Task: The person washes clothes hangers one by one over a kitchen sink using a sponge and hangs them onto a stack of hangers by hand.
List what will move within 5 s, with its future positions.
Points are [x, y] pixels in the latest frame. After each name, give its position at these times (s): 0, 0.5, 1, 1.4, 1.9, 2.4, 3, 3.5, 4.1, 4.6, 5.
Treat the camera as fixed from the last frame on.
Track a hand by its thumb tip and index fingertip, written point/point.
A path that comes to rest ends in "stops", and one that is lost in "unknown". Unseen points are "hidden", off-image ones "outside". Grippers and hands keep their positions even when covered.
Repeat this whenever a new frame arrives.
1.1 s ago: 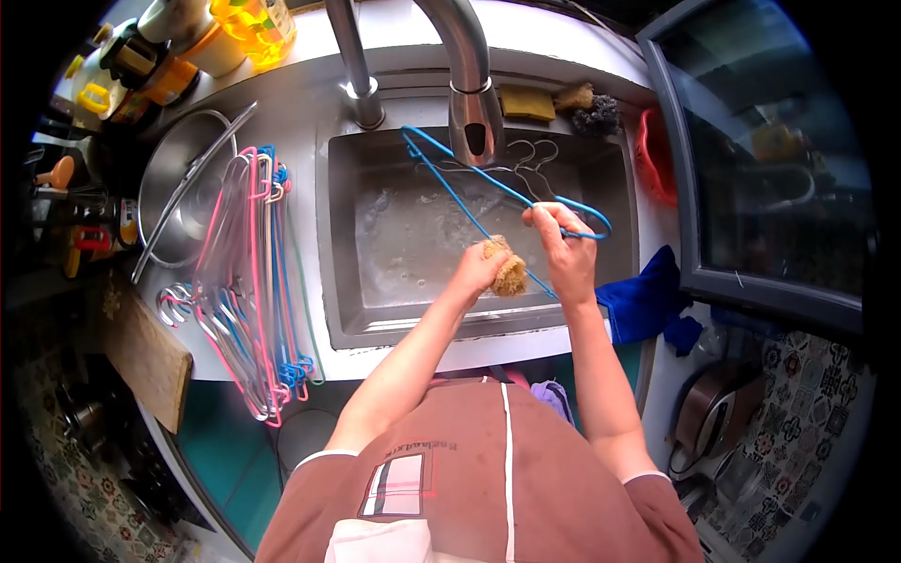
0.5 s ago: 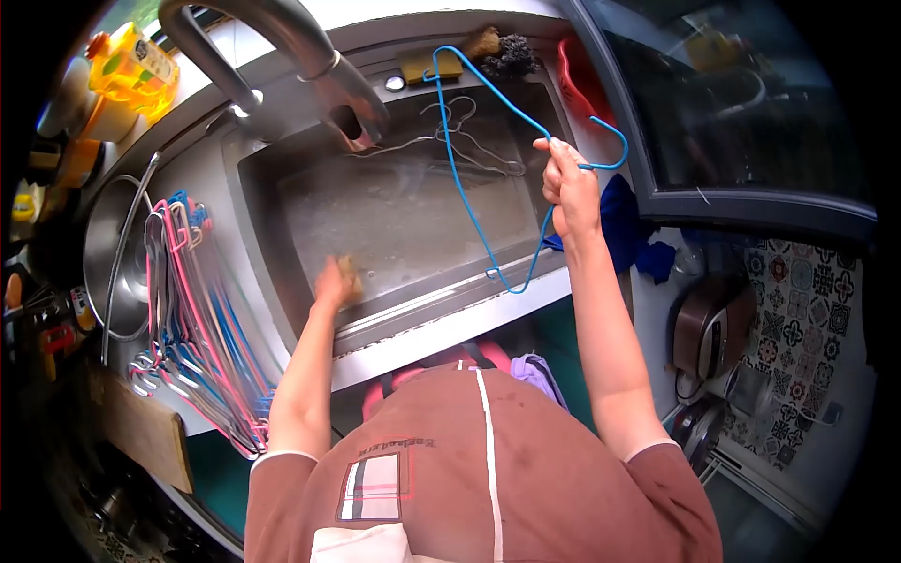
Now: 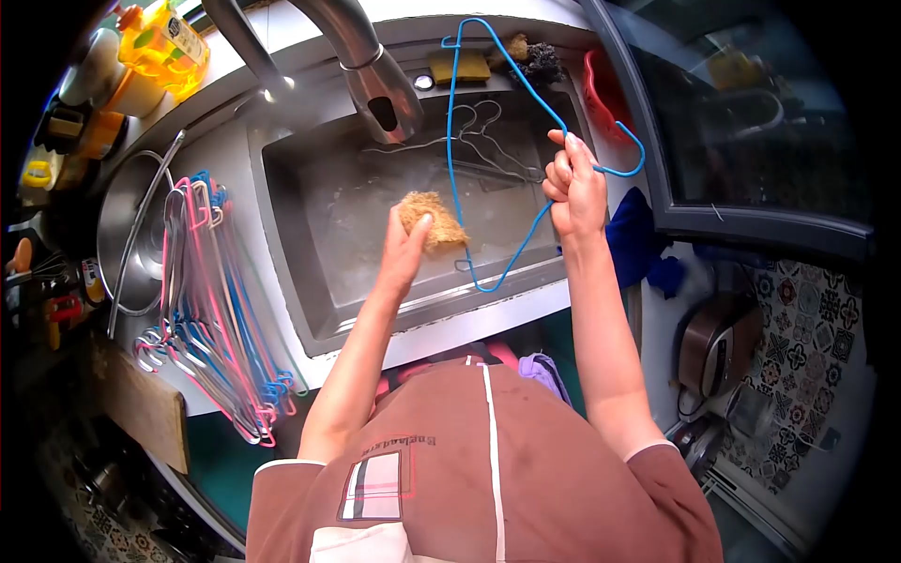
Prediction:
blue wire hanger: [514, 158] [524, 148] [485, 153] [492, 190] [466, 227] [477, 221] [499, 220] [485, 233] [493, 240] [511, 243] [495, 236]
tan loofah sponge: [432, 224] [456, 250] [479, 199] [439, 221] [459, 209] [416, 209] [314, 227] [459, 225] [439, 238] [429, 255] [386, 238]
left hand: [431, 219]/[418, 202] [442, 267]/[452, 232] [483, 210]/[473, 179] [452, 236]/[452, 212] [457, 225]/[460, 188] [390, 222]/[404, 196] [329, 223]/[316, 210] [440, 236]/[455, 203] [443, 241]/[456, 207] [408, 252]/[427, 236] [420, 241]/[431, 230]
right hand: [572, 137]/[551, 136] [587, 140]/[570, 132] [554, 148]/[523, 136] [501, 201]/[519, 145] [475, 195]/[477, 192] [515, 188]/[513, 195] [543, 184]/[543, 196] [499, 208]/[503, 214] [449, 243]/[449, 233] [439, 253]/[438, 252] [418, 249]/[424, 251]

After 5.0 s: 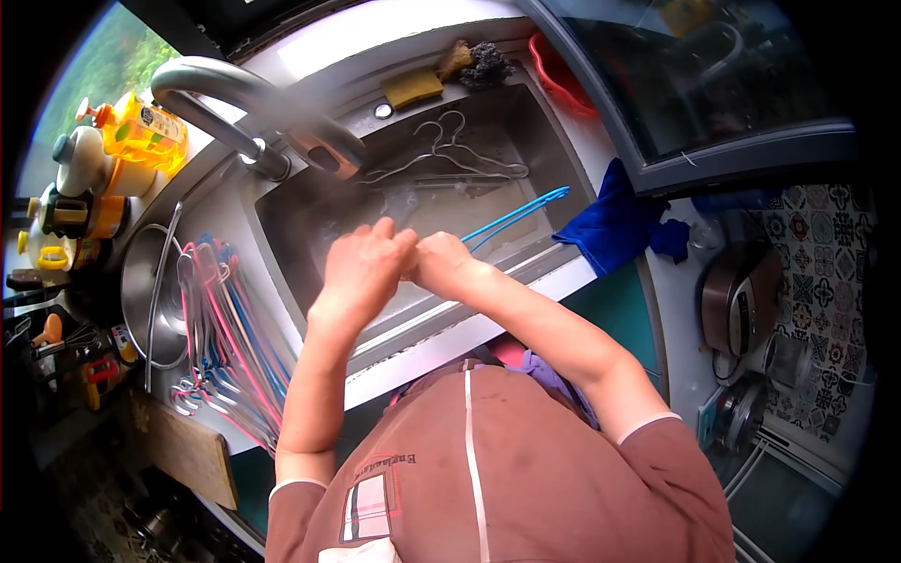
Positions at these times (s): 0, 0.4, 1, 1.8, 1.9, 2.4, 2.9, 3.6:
blue wire hanger: [472, 239] [444, 226] [458, 213] [485, 186] [484, 197] [434, 247] [310, 356] [209, 386]
tan loofah sponge: [362, 263] [334, 257] [411, 245] [363, 267] [350, 270] [335, 288] [321, 306] [321, 306]
left hand: [392, 260]/[398, 247] [354, 250]/[342, 234] [430, 239]/[411, 225] [367, 275]/[353, 251] [358, 278]/[340, 255] [338, 316]/[334, 281] [302, 400]/[306, 384] [242, 458]/[250, 446]
right hand: [401, 267]/[409, 267] [438, 207]/[436, 208] [463, 170]/[446, 173] [521, 153]/[531, 154] [520, 162]/[529, 161] [473, 196]/[476, 186] [335, 272]/[328, 248] [323, 306]/[315, 302]

